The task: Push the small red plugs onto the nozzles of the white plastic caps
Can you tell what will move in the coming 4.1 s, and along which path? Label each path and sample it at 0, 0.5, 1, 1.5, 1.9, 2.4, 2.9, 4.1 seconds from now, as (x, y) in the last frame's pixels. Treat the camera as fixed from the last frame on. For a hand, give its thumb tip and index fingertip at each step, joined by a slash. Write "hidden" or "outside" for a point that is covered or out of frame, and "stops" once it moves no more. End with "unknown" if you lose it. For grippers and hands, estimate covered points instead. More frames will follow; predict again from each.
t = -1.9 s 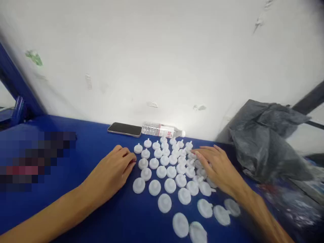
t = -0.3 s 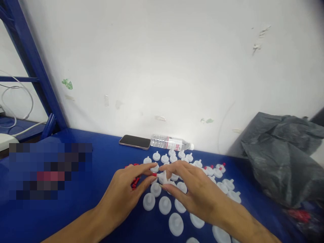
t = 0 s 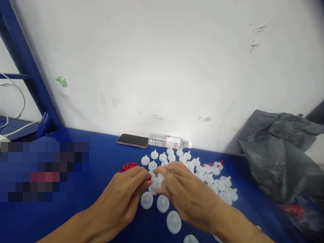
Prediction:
white plastic cap with nozzle: (158, 181) (192, 144) (202, 158) stops
white plastic cap with nozzle: hidden hidden hidden (193, 151) (170, 181) (167, 183) (160, 184) hidden
small red plug: hidden hidden hidden (147, 172) (149, 174) (151, 178) (153, 182) hidden
left hand: (146, 180)/(150, 193) (137, 171)/(142, 175) (138, 175)/(139, 181) (145, 174)/(151, 174) (155, 185)/(162, 184) (157, 185)/(161, 182) (149, 180)/(156, 187) (137, 170)/(138, 178)
right hand: (163, 192)/(157, 199) (196, 144)/(187, 143) (201, 155)/(197, 157) (194, 149)/(194, 151) (159, 196)/(165, 179) (158, 199)/(164, 186) (157, 185)/(156, 189) (193, 155)/(192, 157)

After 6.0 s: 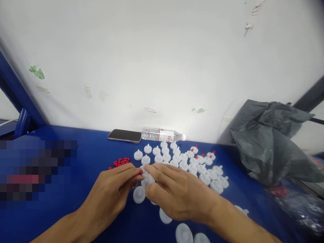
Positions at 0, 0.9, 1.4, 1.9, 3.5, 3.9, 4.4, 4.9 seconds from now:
white plastic cap with nozzle: hidden hidden (183, 148) (182, 145) (156, 167) (190, 141) (184, 148) (183, 148)
small red plug: hidden hidden hidden (140, 163) (147, 171) (181, 141) hidden hidden
left hand: (137, 173)/(140, 184) (128, 170)/(127, 177) (131, 168)/(128, 175) (135, 165)/(140, 165) unknown
right hand: (148, 189)/(147, 195) (186, 138)/(182, 138) (184, 148)/(181, 146) (183, 144)/(184, 145) (159, 173)/(143, 173) (179, 143)/(181, 144) (186, 153)/(186, 154) (175, 152)/(174, 154)

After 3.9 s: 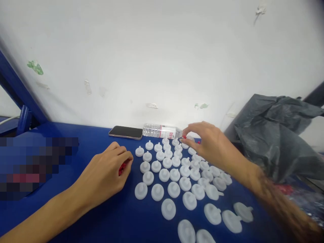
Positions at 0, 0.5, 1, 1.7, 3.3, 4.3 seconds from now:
white plastic cap with nozzle: (192, 137) (186, 145) stops
left hand: (129, 159)/(130, 165) (129, 162)/(131, 165) (130, 164)/(131, 169) (143, 161)/(143, 164) unknown
right hand: (182, 140)/(183, 140) (188, 149)/(188, 151) (177, 149)/(175, 151) (160, 171)/(151, 166) (161, 172)/(144, 174) (184, 144)/(176, 144)

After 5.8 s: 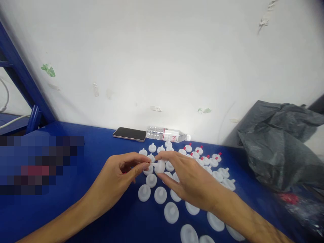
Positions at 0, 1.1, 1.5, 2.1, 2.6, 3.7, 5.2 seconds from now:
white plastic cap with nozzle: (160, 166) (151, 170) (148, 172) (177, 145) (181, 149) hidden hidden
small red plug: (150, 163) hidden hidden hidden (177, 145) hidden hidden

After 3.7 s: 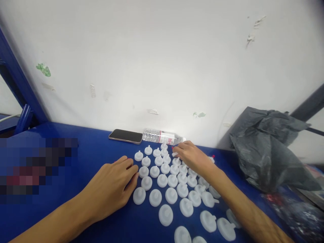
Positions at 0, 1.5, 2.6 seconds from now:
white plastic cap with nozzle: hidden (164, 147) (163, 183)
left hand: (134, 172)/(130, 184) (127, 173)/(130, 177) (145, 177)/(154, 177)
right hand: (179, 152)/(177, 156) (168, 151)/(162, 145) (159, 190)/(149, 188)

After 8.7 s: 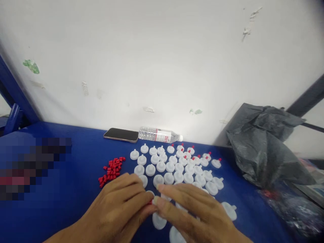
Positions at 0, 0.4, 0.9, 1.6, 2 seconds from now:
white plastic cap with nozzle: (158, 201) (221, 154) (216, 163) (216, 163) hidden
small red plug: (151, 201) (218, 150) (219, 154) (220, 159) hidden
white plastic cap with nozzle: hidden hidden hidden (228, 171) (177, 174)
left hand: (152, 205)/(162, 209) (124, 158)/(126, 155) (124, 160)/(126, 161) (126, 159)/(127, 160) (140, 170)/(144, 170)
right hand: (167, 215)/(150, 203) (216, 151)/(216, 149) (216, 161)/(216, 165) (224, 172)/(224, 171) (176, 179)/(172, 168)

